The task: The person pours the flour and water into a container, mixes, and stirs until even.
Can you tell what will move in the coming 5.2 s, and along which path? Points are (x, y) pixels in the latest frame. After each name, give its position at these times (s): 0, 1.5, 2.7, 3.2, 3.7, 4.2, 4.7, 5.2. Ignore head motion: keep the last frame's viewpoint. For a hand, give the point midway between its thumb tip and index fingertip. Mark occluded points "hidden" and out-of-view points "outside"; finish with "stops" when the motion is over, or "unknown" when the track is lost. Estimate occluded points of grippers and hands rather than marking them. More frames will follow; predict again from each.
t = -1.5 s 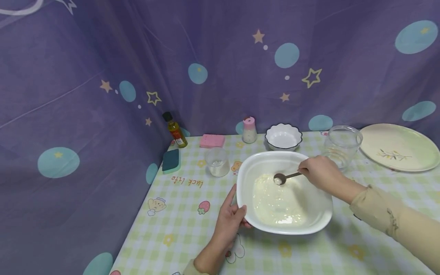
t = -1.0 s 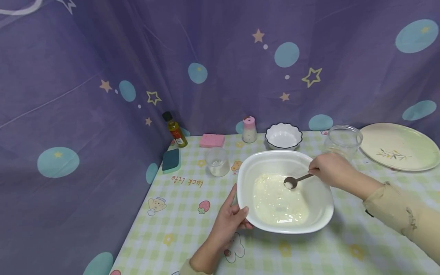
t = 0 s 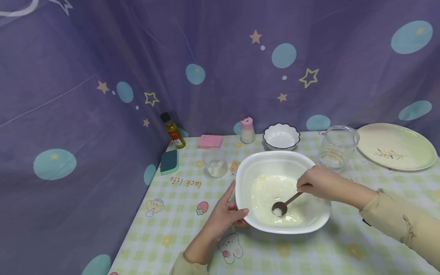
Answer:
brown wooden spoon: (288, 202) (304, 187) (269, 190) (279, 175) (301, 177) (303, 198) (283, 194) (295, 183)
right hand: (294, 192) (308, 178) (277, 183) (286, 171) (306, 172) (305, 188) (291, 185) (301, 177)

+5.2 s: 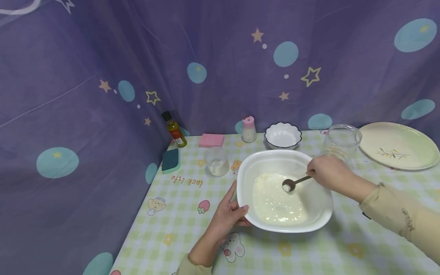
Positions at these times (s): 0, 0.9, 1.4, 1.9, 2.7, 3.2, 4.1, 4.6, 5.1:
right hand: (303, 176) (301, 184) (297, 180) (301, 183) (299, 180) (300, 181) (300, 179) (304, 186) (306, 182)

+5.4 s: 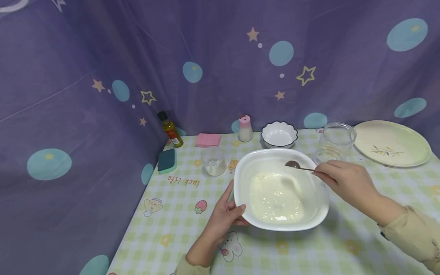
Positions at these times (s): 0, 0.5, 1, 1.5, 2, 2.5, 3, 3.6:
brown wooden spoon: (301, 168) (303, 167) (310, 156) (325, 152) (341, 156) (350, 170) (348, 181) hidden
right hand: (310, 176) (313, 169) (323, 161) (340, 159) (355, 169) (364, 182) (357, 189) unknown

